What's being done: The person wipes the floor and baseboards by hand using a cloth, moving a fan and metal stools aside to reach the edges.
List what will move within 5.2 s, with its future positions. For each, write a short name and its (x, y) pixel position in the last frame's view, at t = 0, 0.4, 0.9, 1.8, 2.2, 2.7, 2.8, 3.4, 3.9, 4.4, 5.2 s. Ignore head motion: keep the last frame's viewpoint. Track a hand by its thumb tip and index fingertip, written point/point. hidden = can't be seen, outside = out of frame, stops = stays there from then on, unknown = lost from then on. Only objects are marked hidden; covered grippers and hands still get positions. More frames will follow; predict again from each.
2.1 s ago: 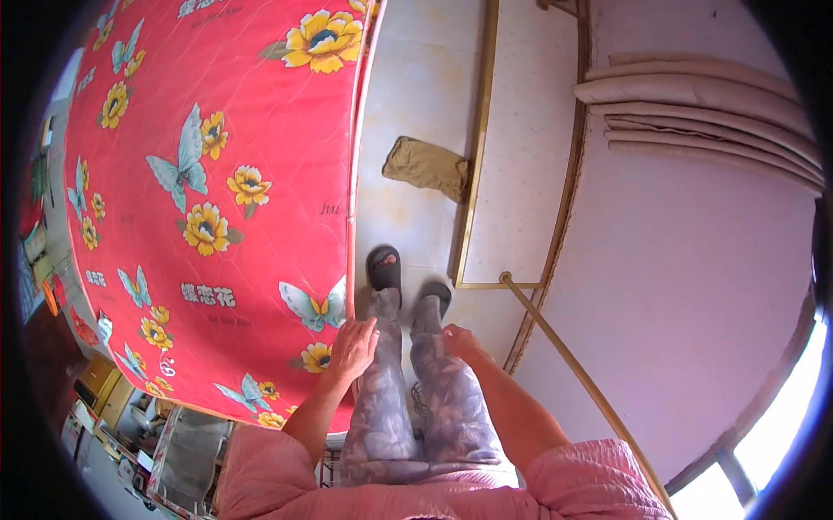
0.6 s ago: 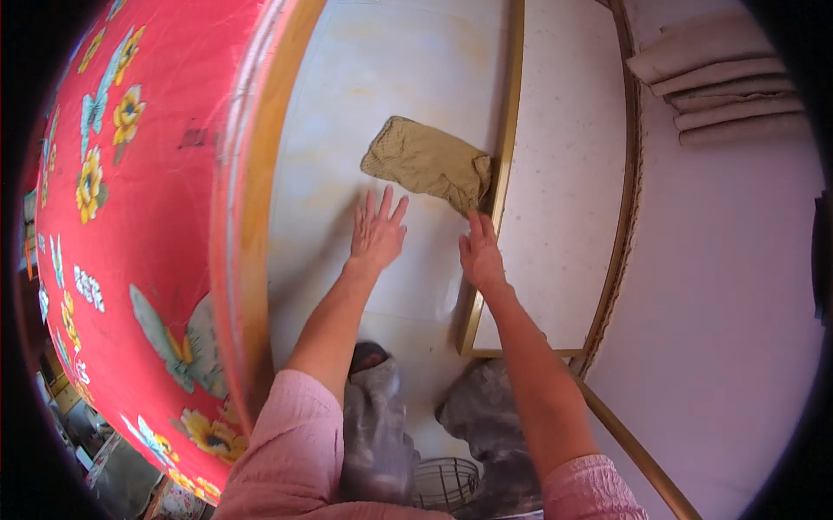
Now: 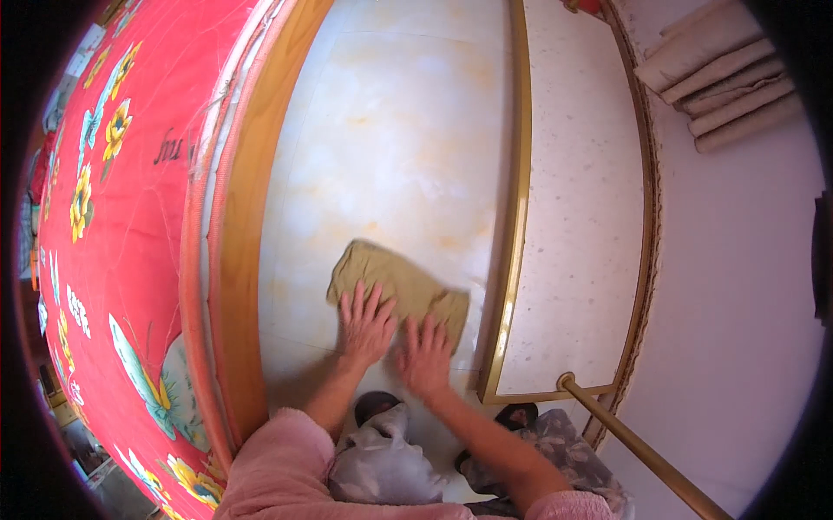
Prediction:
olive-green cloth: (397, 289) (413, 234) (273, 222) (365, 222) (350, 356) (396, 256) (430, 229) (440, 366) (352, 322) (289, 350) (427, 344)
left hand: (397, 317)/(394, 296) (432, 263)/(426, 232) (260, 235)/(237, 236) (375, 245)/(358, 225) (361, 385)/(348, 365) (400, 292)/(393, 267) (434, 267)/(436, 242) (439, 385)/(437, 382) (341, 329)/(329, 318) (327, 360)/(307, 358) (409, 453)/(406, 445)
right hand: (405, 349)/(417, 316) (422, 308)/(429, 274) (393, 320)/(383, 286) (412, 251)/(412, 231) (394, 385)/(391, 361) (419, 288)/(425, 257) (455, 267)/(467, 238) (442, 416)/(444, 394) (387, 371)/(370, 346) (418, 352)/(396, 334) (451, 325)/(424, 315)

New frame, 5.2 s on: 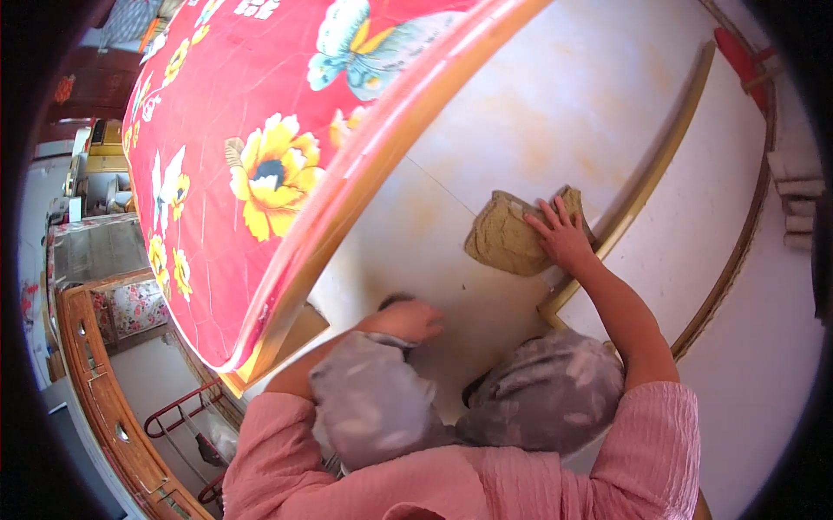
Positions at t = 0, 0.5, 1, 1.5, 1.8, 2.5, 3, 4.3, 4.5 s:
olive-green cloth: (521, 234) (527, 226) (407, 203) (508, 248) (489, 271) (491, 274) (528, 329) (523, 346) (518, 348)
left hand: (436, 327)/(434, 322) (502, 262)/(515, 239) (378, 232)/(367, 221) (482, 263)/(499, 257) (458, 265)/(472, 270) (449, 265)/(475, 268) (469, 295)/(496, 308) (481, 339)/(484, 334) (490, 297)/(497, 289)
right hand: (543, 237)/(528, 212) (546, 264)/(551, 236) (397, 243)/(398, 217) (499, 291)/(526, 281) (465, 315)/(496, 307) (476, 335)/(492, 301) (505, 363)/(530, 336) (453, 350)/(474, 345) (470, 351)/(483, 349)

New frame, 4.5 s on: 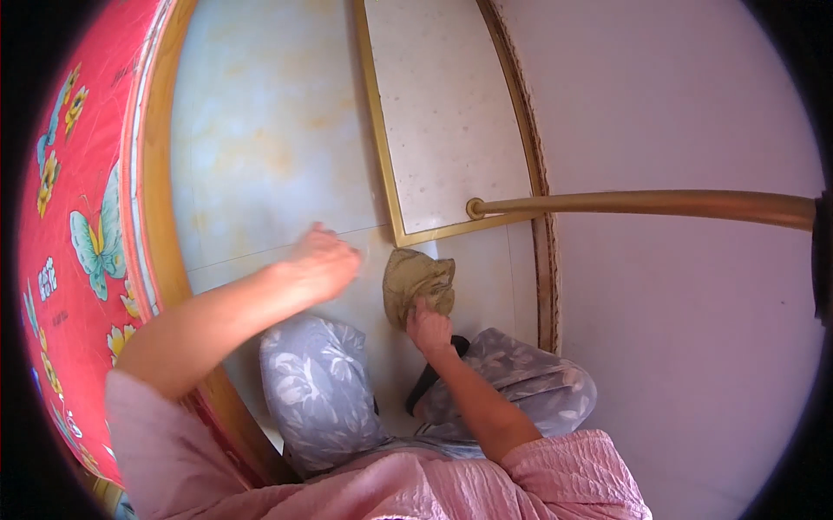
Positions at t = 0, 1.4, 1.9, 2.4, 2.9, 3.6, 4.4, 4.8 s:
olive-green cloth: (418, 285) (329, 282) stops
left hand: (340, 283)/(340, 272) (241, 262)/(244, 241) (259, 414)/(245, 381) (253, 409)/(242, 381) (242, 400)/(232, 376) (232, 394)/(227, 376) (225, 390)/(221, 368) (339, 418)/(345, 401)
right hand: (400, 324)/(409, 311) (393, 313)/(379, 299) (502, 379)/(498, 368) (486, 475)/(489, 472) (471, 513)/(477, 499) outside/(440, 515) (378, 470)/(378, 461) (351, 388)/(355, 365)

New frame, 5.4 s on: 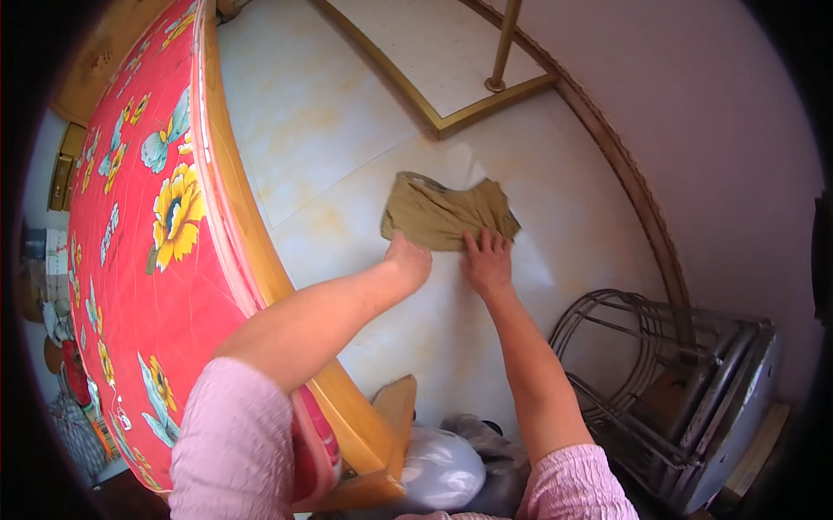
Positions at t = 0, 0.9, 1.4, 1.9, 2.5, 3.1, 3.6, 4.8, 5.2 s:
olive-green cloth: (449, 214) (452, 293) (511, 374) (523, 426) (523, 426) (523, 426) (523, 384) (562, 366) (553, 360)
stack of metal stools: (670, 394) (670, 394) (670, 394) (674, 385) (666, 253) (562, 115) stops
left hand: (411, 278)/(420, 255) (432, 305)/(438, 298) (484, 381)/(500, 376) (602, 429)/(614, 396) (578, 254)/(571, 237) (473, 105)/(466, 100) (471, 382)/(483, 370) (505, 353)/(517, 349) (482, 366)/(504, 352)
right hand: (468, 259)/(469, 234) (470, 340)/(462, 315) (499, 406)/(511, 382) (608, 429)/(607, 415) (603, 341)/(598, 322) (517, 364)/(523, 344) (494, 380)/(506, 357) (523, 391)/(538, 368) (527, 416)/(542, 390)

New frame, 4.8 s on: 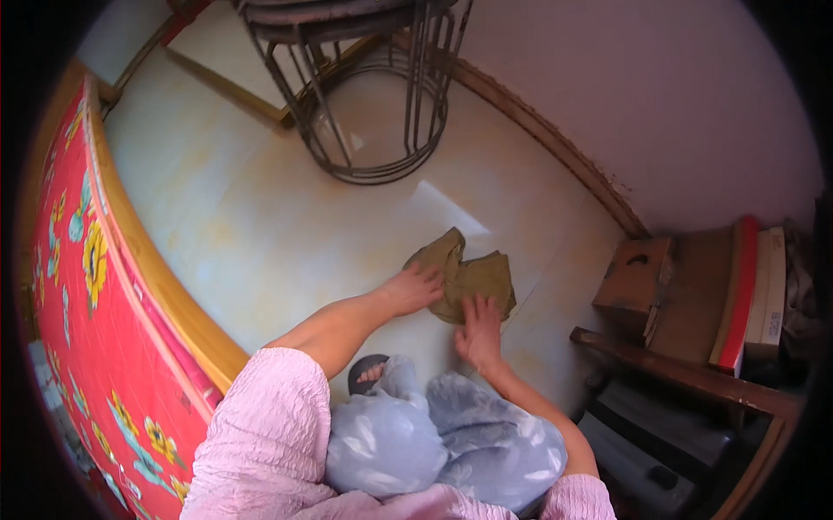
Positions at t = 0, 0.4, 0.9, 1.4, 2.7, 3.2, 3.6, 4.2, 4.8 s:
olive-green cloth: (459, 279) (450, 278) (456, 216) (493, 129) (577, 224) (503, 318) (493, 272) (491, 233) (561, 284)
left hand: (421, 297)/(433, 289) (406, 319)/(423, 297) (434, 278)/(445, 254) (469, 188)/(466, 162) (546, 253)/(563, 246) (451, 342)/(471, 340) (448, 296)/(456, 293) (439, 256)/(466, 248) (506, 293)/(524, 292)
right hand: (456, 328)/(462, 300) (466, 351)/(471, 318) (459, 255)/(457, 230) (480, 161)/(478, 139) (575, 255)/(601, 253) (495, 350)/(518, 342) (499, 307)/(512, 286) (502, 275)/(494, 255) (561, 298)/(559, 283)

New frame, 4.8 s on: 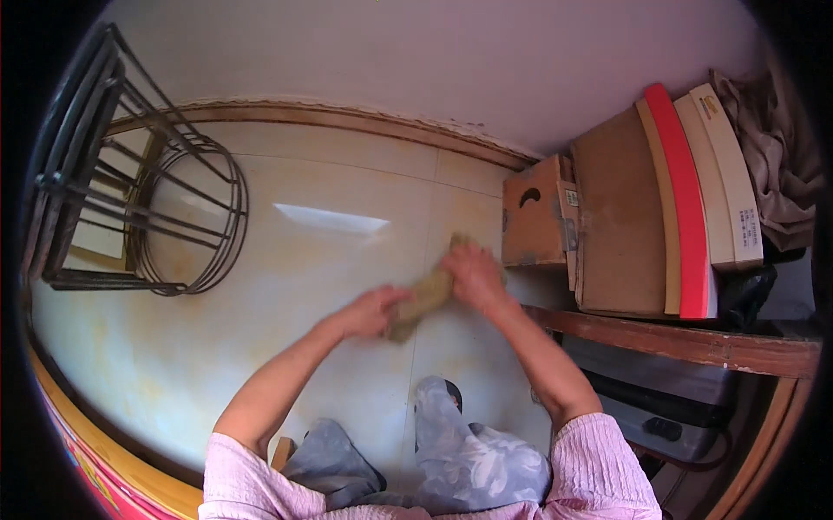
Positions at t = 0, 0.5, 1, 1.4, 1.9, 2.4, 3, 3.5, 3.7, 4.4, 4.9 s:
olive-green cloth: (432, 291) (444, 272) (424, 338) (458, 289) (494, 283) (443, 306) (453, 316) (445, 322) (439, 361) (466, 269) (421, 383)
left hand: (393, 313)/(413, 299) (410, 308)/(430, 287) (397, 381)/(412, 363) (428, 322)/(442, 305) (464, 314)/(478, 295) (416, 337)/(421, 334) (411, 338)/(429, 325) (407, 354)/(424, 342) (406, 404)/(419, 397) (445, 298)/(459, 286) (406, 402)/(418, 391)
right hand: (459, 282)/(448, 269) (461, 306)/(463, 268) (448, 347)/(441, 321) (483, 290)/(487, 280) (512, 288)/(519, 284) (460, 327)/(463, 298) (456, 367)/(455, 338) (452, 377)/(453, 348) (464, 374)/(452, 355) (477, 286)/(490, 264) (448, 382)/(446, 368)

